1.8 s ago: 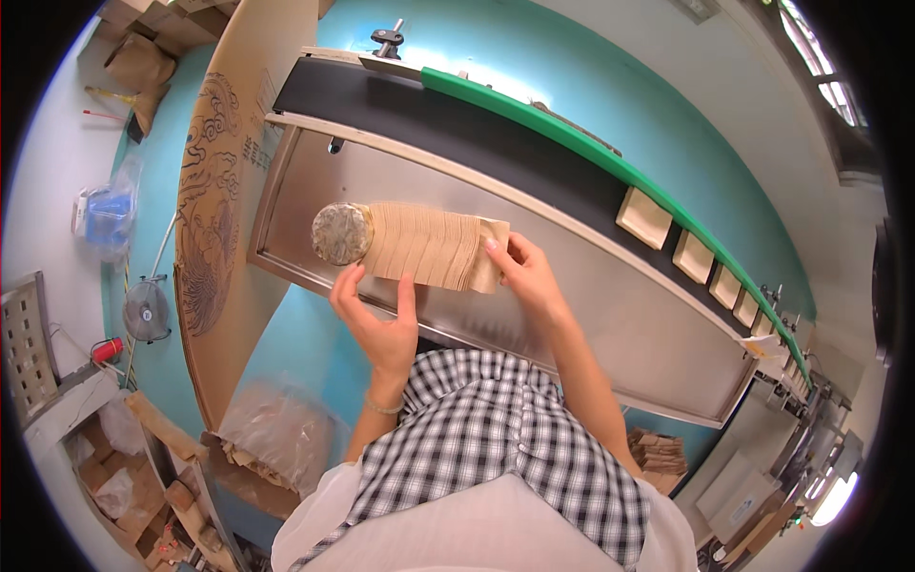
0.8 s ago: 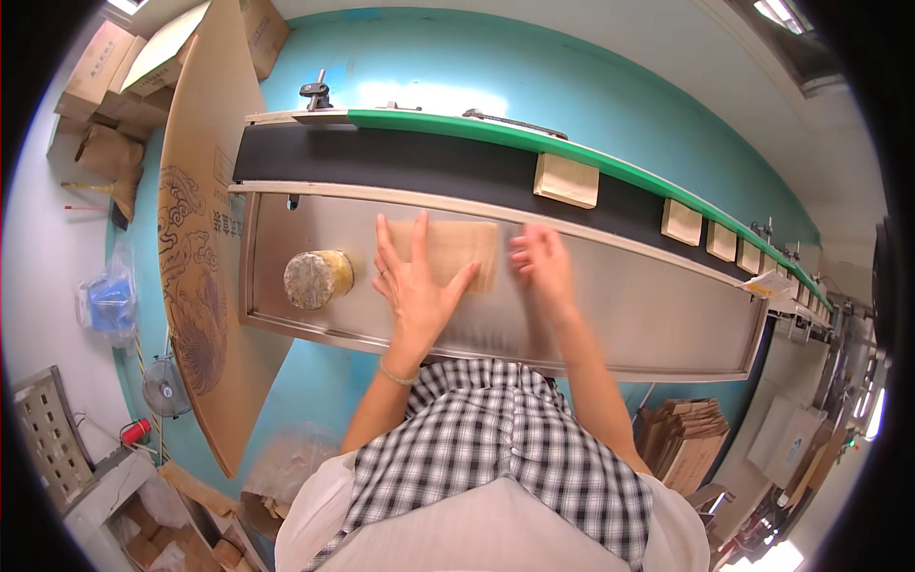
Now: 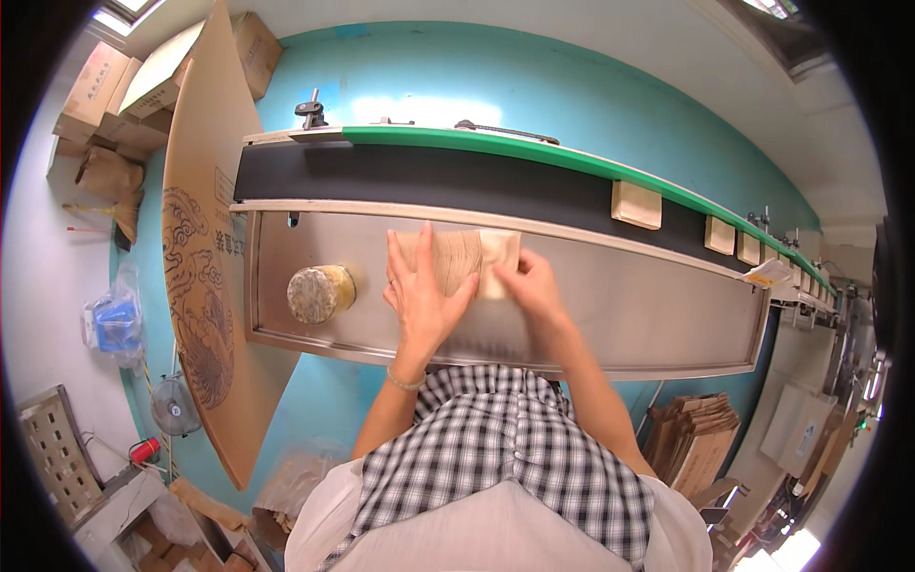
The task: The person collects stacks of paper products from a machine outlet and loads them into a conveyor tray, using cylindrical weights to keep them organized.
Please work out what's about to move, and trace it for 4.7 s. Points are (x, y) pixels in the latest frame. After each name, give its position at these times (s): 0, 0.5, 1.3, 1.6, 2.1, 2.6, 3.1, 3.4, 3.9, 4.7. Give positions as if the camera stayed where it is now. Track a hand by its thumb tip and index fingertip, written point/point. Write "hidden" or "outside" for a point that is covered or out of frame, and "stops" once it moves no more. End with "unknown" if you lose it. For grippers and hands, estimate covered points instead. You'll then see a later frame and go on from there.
short row of folded brown paper: (437, 262) (454, 259) (461, 257) (458, 257) (459, 257) (459, 257) (465, 256) (466, 224) (491, 171) hidden
small stack of folded paper: (499, 263) (668, 212) (668, 212) (668, 212) (668, 212) (668, 212) (668, 212) hidden hidden hidden
small stack of folded paper: hidden (506, 259) (606, 195) (606, 195) (606, 195) (606, 195) (606, 195) (606, 195) (606, 195) hidden
small stack of folded paper: hidden hidden (509, 253) (535, 210) (677, 217) (677, 217) (677, 217) (677, 217) (677, 217) hidden
small stack of folded paper: hidden hidden hidden hidden (508, 252) (633, 200) (633, 200) (633, 200) (633, 200) hidden
small stack of folded paper: hidden hidden hidden hidden hidden (493, 242) (575, 182) (575, 182) (575, 182) hidden
small stack of folded paper: hidden hidden hidden hidden hidden hidden (488, 251) (508, 227) (571, 183) hidden
left hand: (474, 279)/(423, 225) (491, 282)/(437, 223) (493, 280)/(439, 224) (486, 275)/(430, 224) (481, 274)/(429, 234) (485, 273)/(442, 233) (479, 268)/(454, 236) (463, 250)/(455, 219) (470, 273)/(464, 241) (466, 437)/(462, 430)
right hand: (501, 251)/(496, 251) (500, 247)/(489, 247) (500, 245)/(492, 245) (530, 226)/(521, 226) (495, 256)/(494, 253) (489, 251)/(487, 247) (479, 248)/(481, 243) (511, 232)/(505, 233) (501, 293)/(500, 287) (528, 279)/(526, 274)

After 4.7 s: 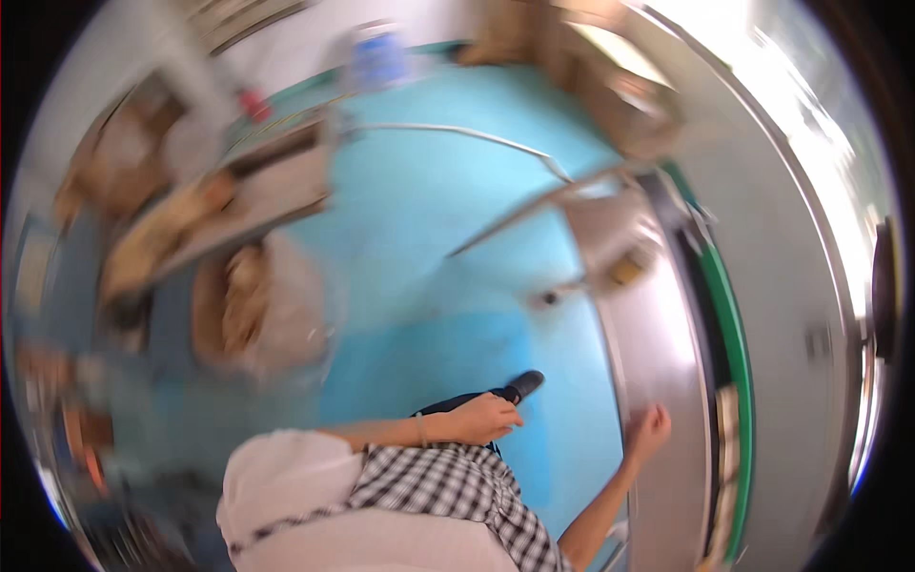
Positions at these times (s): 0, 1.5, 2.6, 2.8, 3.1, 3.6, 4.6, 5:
long row of folded brown paper: hidden (169, 221) (169, 221) (169, 221) (169, 221) (177, 217) (204, 204) (214, 190)
brown cylindrical weight: hidden (210, 197) (210, 197) (203, 196) (223, 205) (212, 222) stops
left hand: (510, 427)/(518, 421) (163, 278)/(156, 275) (146, 266)/(139, 265) (196, 230)/(183, 217) (219, 224)/(206, 203) (163, 223)/(154, 223) (173, 221)/(157, 238) (198, 212)/(185, 218)
right hand: (650, 409)/(649, 407) (174, 265)/(163, 243) (159, 267)/(156, 255) (182, 215)/(184, 206) (218, 201)/(226, 192) (221, 200)/(231, 198) (253, 177)/(272, 171) (271, 171)/(296, 150)

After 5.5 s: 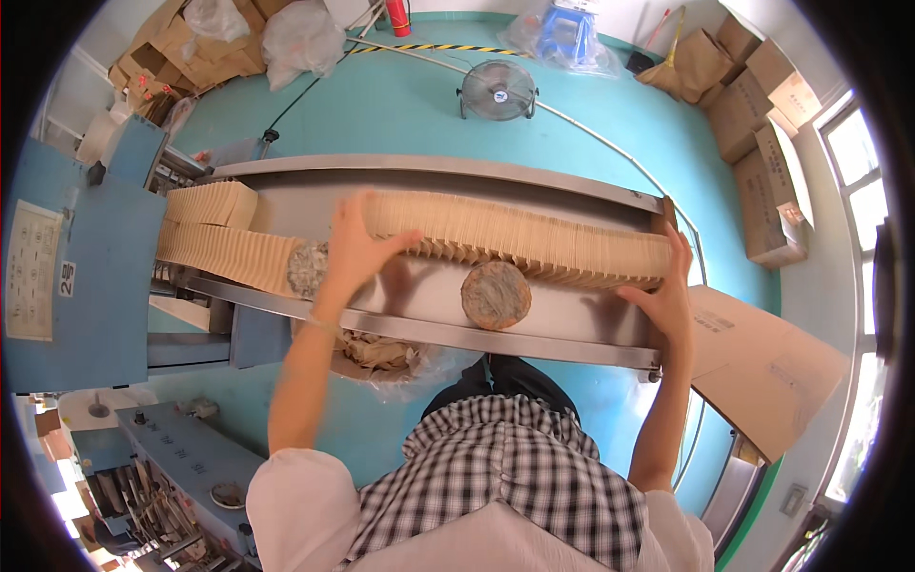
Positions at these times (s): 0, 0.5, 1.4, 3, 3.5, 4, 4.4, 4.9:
long row of folded brown paper: (515, 236) (516, 235) (770, 552) (716, 521) (717, 523) (724, 526) stops
left hand: (420, 238)/(370, 191) (452, 250)/(424, 192) (760, 508)/(802, 508) (724, 507)/(740, 501) (688, 568)/(695, 559) (693, 562)/(703, 555) stops
right hand: (623, 285)/(664, 229) (577, 272)/(609, 229) (730, 563)/outside (685, 568)/(676, 567) (686, 571)/(682, 568) (688, 564)/(683, 559) (695, 557)/(690, 555) (700, 555)/(695, 552)

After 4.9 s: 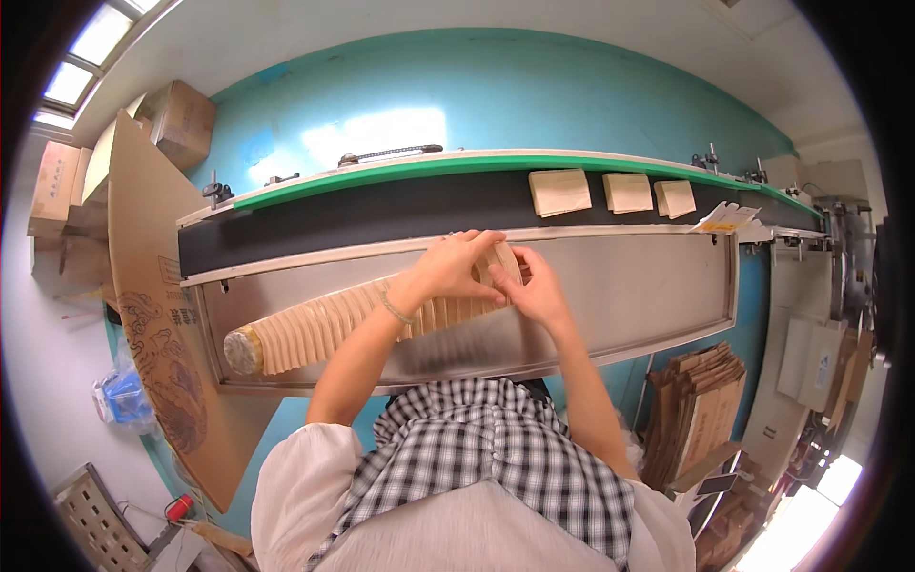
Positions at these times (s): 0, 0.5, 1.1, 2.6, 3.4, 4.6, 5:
long row of folded brown paper: (380, 309) (376, 309) (373, 309) (358, 315) (354, 315) (344, 314) (337, 319)
left hand: (498, 298)/(496, 243) (493, 299)/(489, 246) (482, 303)/(478, 249) (453, 311)/(451, 258) (441, 310)/(441, 255) (429, 304)/(422, 253) (420, 309)/(415, 260)
right hand: (506, 254)/(509, 248) (521, 234)/(520, 233) (510, 236)/(509, 233) (470, 277)/(473, 269) (461, 281)/(458, 282) (482, 223)/(475, 228) (452, 268)/(451, 263)

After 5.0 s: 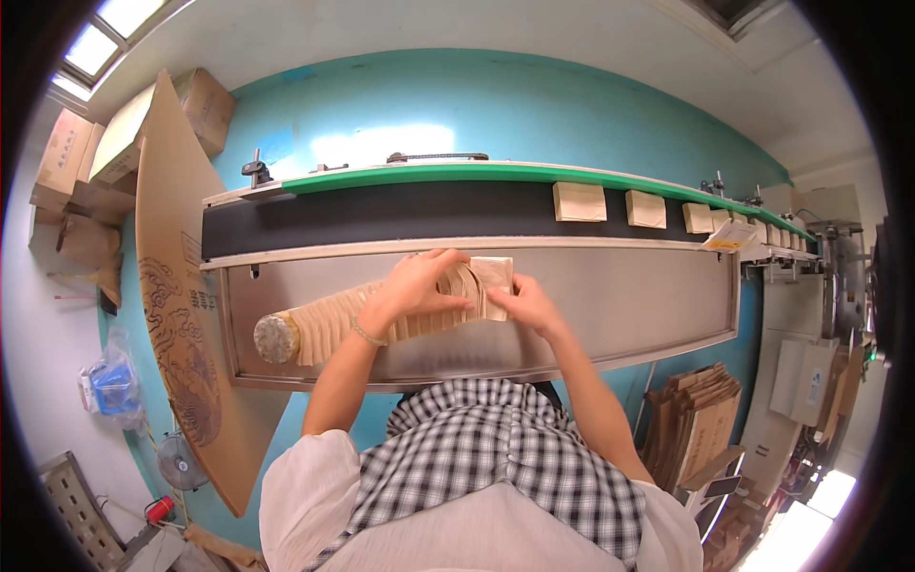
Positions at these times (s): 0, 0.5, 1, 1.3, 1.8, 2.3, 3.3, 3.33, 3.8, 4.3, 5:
long row of folded brown paper: (383, 312) (384, 311) (382, 312) (383, 311) (382, 313) (382, 311) (370, 312) (369, 312) (371, 312) (369, 314) (363, 314)
small stack of folded paper: (492, 286) (610, 208) (610, 208) (610, 208) (610, 208) (610, 208) hidden hidden hidden hidden hidden
small stack of folded paper: hidden hidden hidden hidden hidden hidden hidden hidden hidden (486, 228) (571, 205)
left hand: (471, 305)/(466, 259) (462, 307)/(460, 257) (463, 308)/(458, 263) (465, 308)/(459, 264) (464, 310)/(454, 266) (455, 316)/(449, 264) (443, 306)/(435, 260) (443, 306)/(434, 260) (442, 308)/(431, 260) (437, 314)/(426, 268) (426, 320)/(414, 269)
right hand: (497, 270)/(492, 267) (470, 277)/(473, 277) (479, 285)/(479, 284) (484, 283)/(485, 275) (517, 237)/(509, 245) (471, 278)/(473, 276) (451, 274)/(451, 274) (454, 274)/(452, 274) (462, 253)/(461, 257) (477, 238)/(472, 245) (474, 236)/(471, 239)

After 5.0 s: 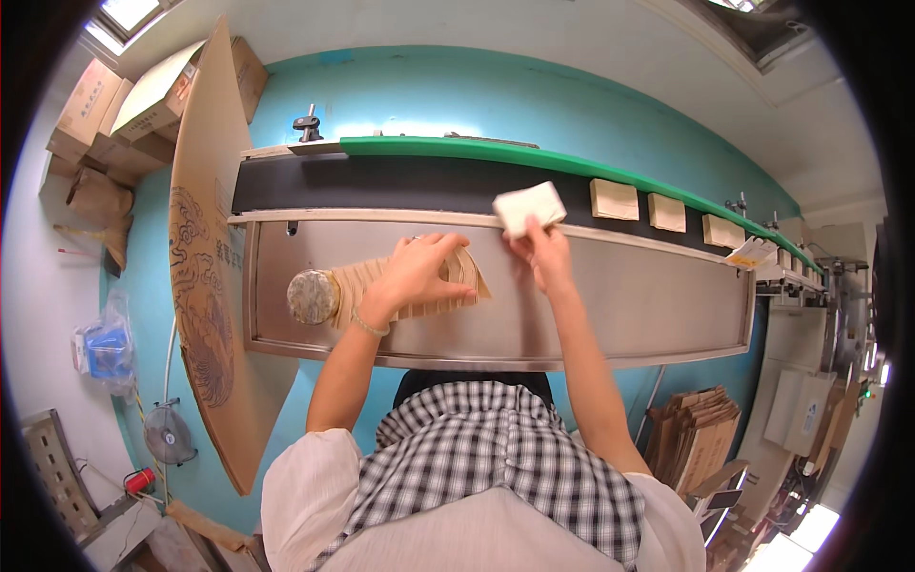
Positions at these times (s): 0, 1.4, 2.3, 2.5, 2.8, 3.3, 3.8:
small stack of folded paper: (529, 209) (649, 210) hidden hidden hidden hidden hidden
loose strip of brown paper: hidden hidden (466, 195) (475, 203) (481, 214) (500, 244) (498, 255)
left hand: (471, 296)/(461, 245) (446, 286)/(430, 245) (420, 293)/(366, 270) (454, 286)/(388, 241) (472, 297)/(411, 233) (455, 283)/(409, 231) (455, 280)/(411, 229)
right hand: (520, 220)/(514, 224) (454, 258)/(458, 255) (464, 243)/(469, 238) (465, 260)/(462, 262) (474, 257)/(458, 266) (503, 283)/(508, 279) (504, 246)/(508, 241)

